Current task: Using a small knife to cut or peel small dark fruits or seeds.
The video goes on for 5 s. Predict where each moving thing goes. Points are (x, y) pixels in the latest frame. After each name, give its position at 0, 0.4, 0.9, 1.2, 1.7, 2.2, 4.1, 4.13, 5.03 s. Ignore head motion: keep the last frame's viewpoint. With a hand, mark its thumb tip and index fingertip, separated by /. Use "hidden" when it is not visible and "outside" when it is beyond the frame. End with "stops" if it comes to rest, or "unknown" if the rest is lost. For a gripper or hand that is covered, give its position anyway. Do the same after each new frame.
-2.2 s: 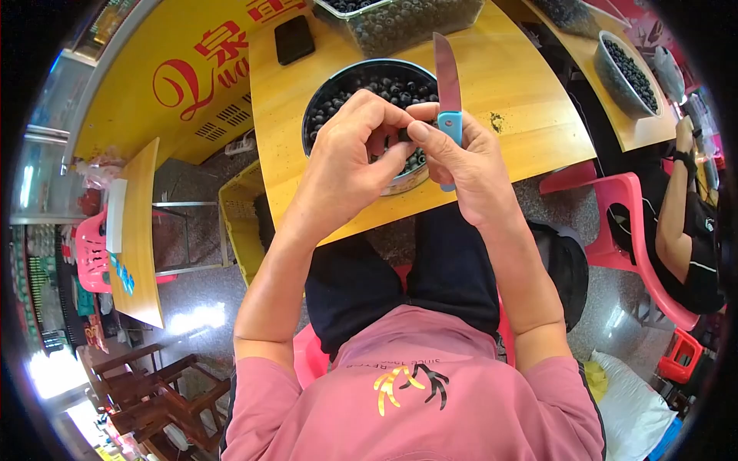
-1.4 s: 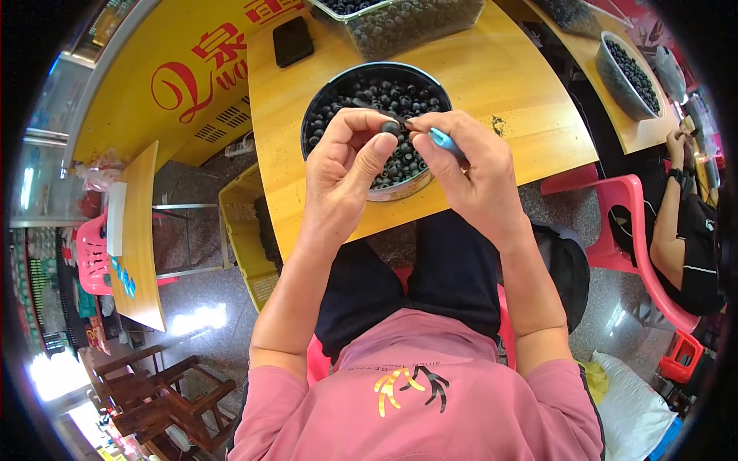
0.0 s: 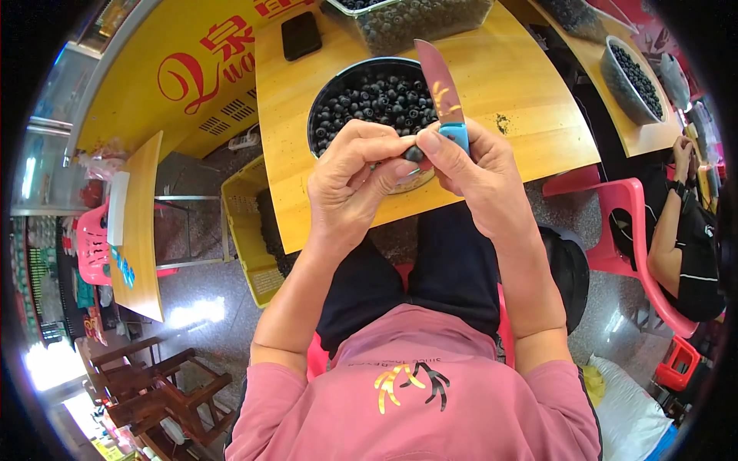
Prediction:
small knife with blue handle: (451, 118) (490, 96) (487, 100) (471, 98) (457, 106) (454, 107) (409, 131) (409, 131) (418, 103)
small dark round fruit: hidden hidden hidden hidden (415, 131) (413, 130) (389, 139) (388, 139) (368, 141)
left hand: (408, 171)/(405, 148) (251, 210)/(244, 199) (395, 157)/(399, 145) (394, 134)/(398, 114) (414, 141)/(411, 122) (415, 142)/(410, 123) (388, 143)/(383, 126) (388, 144)/(383, 126) (359, 153)/(363, 135)
right hand: (430, 138)/(420, 144) (467, 105)/(454, 108) (463, 111)/(457, 113) (451, 110)/(444, 114) (433, 119)/(426, 124) (432, 121)/(423, 106) (423, 139)/(412, 118) (422, 139)/(411, 118) (418, 120)/(418, 109)

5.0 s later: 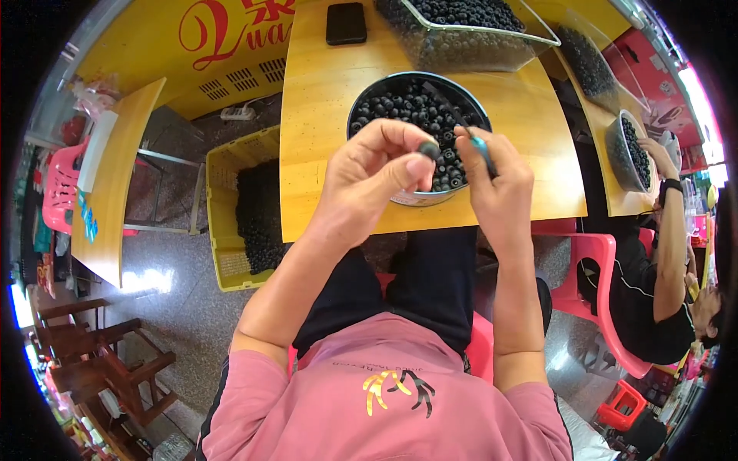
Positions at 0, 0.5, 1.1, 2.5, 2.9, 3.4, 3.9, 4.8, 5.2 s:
small knife with blue handle: (466, 128) (464, 141) (469, 142) (523, 143) (488, 142) (500, 146) (493, 146) (457, 156) (457, 149)
small dark round fruit: hidden hidden hidden hidden (444, 153) (462, 154) (454, 148) (446, 146) (448, 156)
left hand: (420, 160)/(421, 144) (417, 168)/(421, 149) (419, 170)/(419, 150) (384, 169)/(385, 160) (439, 165)/(448, 143) (458, 166)/(456, 148) (453, 157)/(451, 144) (443, 157)/(442, 141) (442, 168)/(443, 151)
right hand: (462, 143)/(463, 133) (438, 151)/(429, 157) (434, 157)/(431, 152) (508, 147)/(494, 142) (470, 152)/(459, 149) (483, 152)/(467, 139) (478, 156)/(470, 146) (472, 167)/(471, 147) (473, 162)/(473, 143)

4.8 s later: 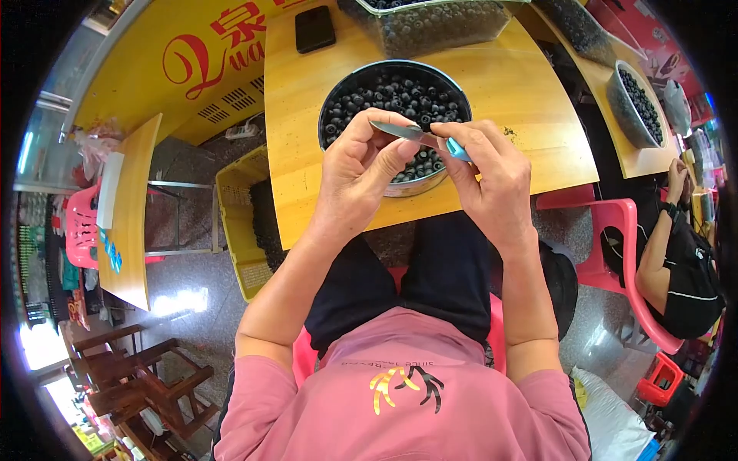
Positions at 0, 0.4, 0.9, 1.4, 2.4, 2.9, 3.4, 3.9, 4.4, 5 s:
small knife with blue handle: (431, 141) (431, 133) (478, 131) (502, 114) (489, 115) (457, 119) (474, 122) (464, 124) (465, 126) (432, 137)
small dark round fruit: (413, 133) (415, 143) (435, 147) (251, 174) hidden hidden hidden hidden hidden hidden
small dark round fruit: hidden hidden hidden hidden hidden hidden (432, 139) (429, 145) (430, 148) (410, 128)
left hand: (411, 145)/(409, 129) (411, 156)/(409, 138) (426, 163)/(429, 142) (257, 181)/(251, 168) (390, 136)/(391, 125) (396, 142)/(390, 128) (426, 148)/(424, 131) (423, 154)/(426, 141) (423, 157)/(424, 143) (409, 138)/(407, 124)
right hand: (449, 149)/(444, 128) (452, 144)/(447, 124) (450, 145)/(445, 148) (477, 122)/(466, 123) (469, 124)/(462, 124) (441, 135)/(439, 136) (445, 137)/(441, 135) (443, 137)/(438, 142) (443, 139)/(438, 144) (446, 147)/(444, 131)

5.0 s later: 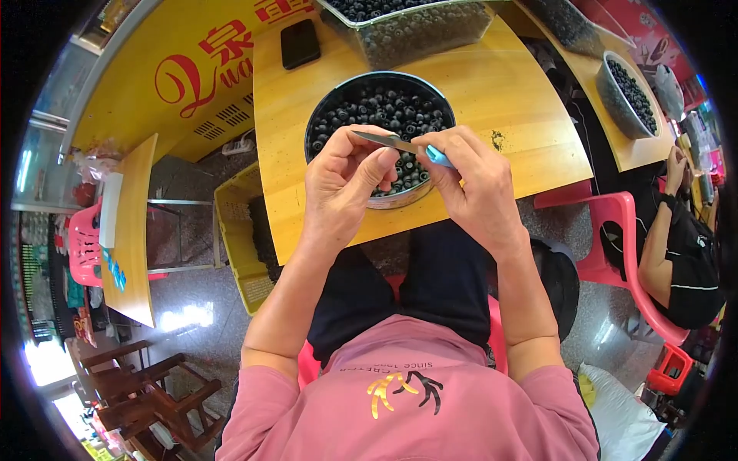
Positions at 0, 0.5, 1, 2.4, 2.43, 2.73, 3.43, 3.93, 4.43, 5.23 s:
small knife with blue handle: (415, 149) (412, 140) (448, 140) (474, 118) (470, 118) (451, 128) (452, 131) (466, 128) stops
small dark round fruit: (392, 142) (378, 151) (410, 165) hidden hidden hidden hidden hidden hidden hidden
small dark round fruit: hidden hidden hidden hidden hidden (387, 146) (404, 152) (419, 157) stops
left hand: (391, 152)/(389, 138) (378, 165)/(378, 150) (402, 178)/(404, 160) (355, 167)/(353, 154) (355, 168)/(353, 155) (382, 156)/(384, 142) (411, 165)/(420, 134) (415, 172)/(415, 148) (419, 167)/(417, 142) (415, 167)/(415, 148)
right hand: (430, 157)/(426, 142) (433, 153)/(428, 135) (427, 161)/(422, 159) (457, 131)/(440, 125) (455, 132)/(439, 126) (436, 142)/(424, 141) (424, 143)/(416, 143) (438, 141)/(429, 145) (431, 145)/(429, 134) (434, 143)/(429, 129)

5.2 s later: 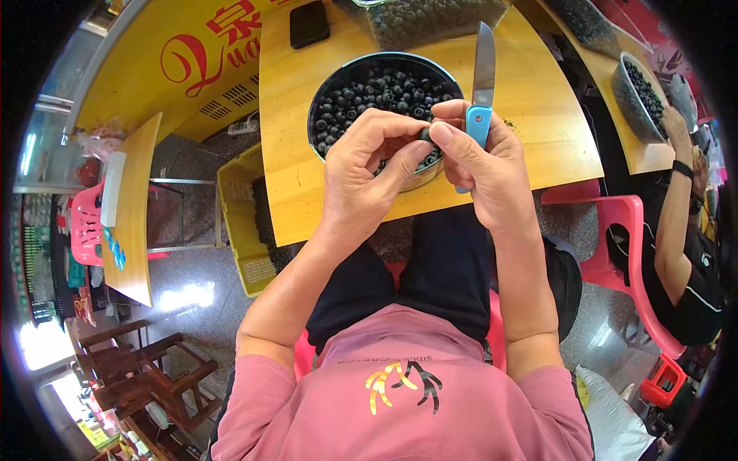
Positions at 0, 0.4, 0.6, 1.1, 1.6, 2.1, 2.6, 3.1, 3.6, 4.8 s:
small knife with blue handle: (480, 108) (446, 113) (414, 131) (416, 129) (413, 133) (419, 124) (461, 127) (403, 161) (412, 140) (393, 158)
small dark round fruit: (426, 135) (409, 124) (398, 121) (389, 124) (394, 120) (399, 133) (421, 156) (384, 155) (393, 164) (378, 150)
left hand: (421, 149)/(423, 130) (407, 141)/(405, 121) (394, 133)/(391, 117) (391, 136)/(388, 121) (390, 132)/(391, 117) (388, 139)/(393, 127) (418, 171)/(411, 151) (380, 171)/(378, 151) (387, 173)/(387, 155) (375, 157)/(373, 143)
right hand: (442, 125)/(438, 111) (434, 132)/(431, 112) (423, 144)/(424, 124) (431, 139)/(427, 115) (428, 140)/(423, 117) (432, 136)/(430, 114) (430, 143)/(424, 148) (410, 164)/(408, 149) (426, 151)/(425, 135) (406, 163)/(404, 148)

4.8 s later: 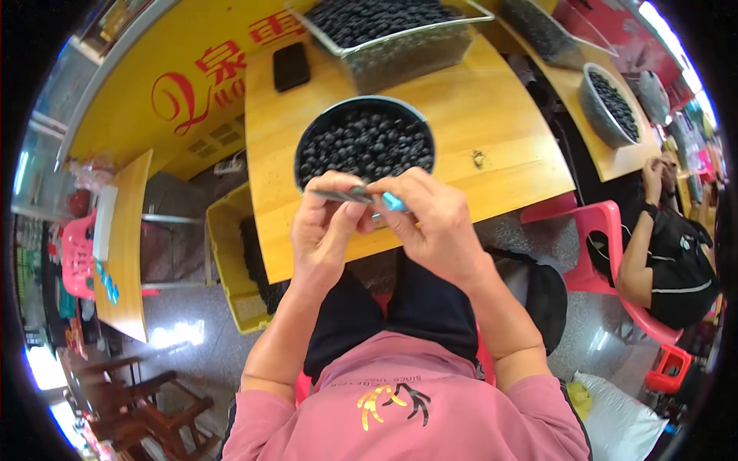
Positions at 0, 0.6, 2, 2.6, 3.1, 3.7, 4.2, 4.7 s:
small knife with blue handle: (372, 199) (372, 183) (468, 146) (477, 143) (449, 151) (400, 137) (414, 142) (411, 135)
small dark round fruit: (359, 194) (360, 177) (237, 228) hidden hidden hidden hidden hidden
left hand: (356, 200)/(354, 187) (360, 183)/(359, 173) (244, 234)/(236, 225) (338, 193)/(326, 185) (365, 165)/(373, 152) (361, 171)/(361, 150) (376, 169)/(372, 158) (380, 170)/(377, 155)
right hand: (384, 204)/(382, 190) (389, 196)/(395, 179) (445, 151)/(435, 162) (457, 149)/(446, 157) (431, 158)/(423, 165) (371, 151)/(369, 153) (393, 152)/(387, 154) (389, 145)/(379, 145)

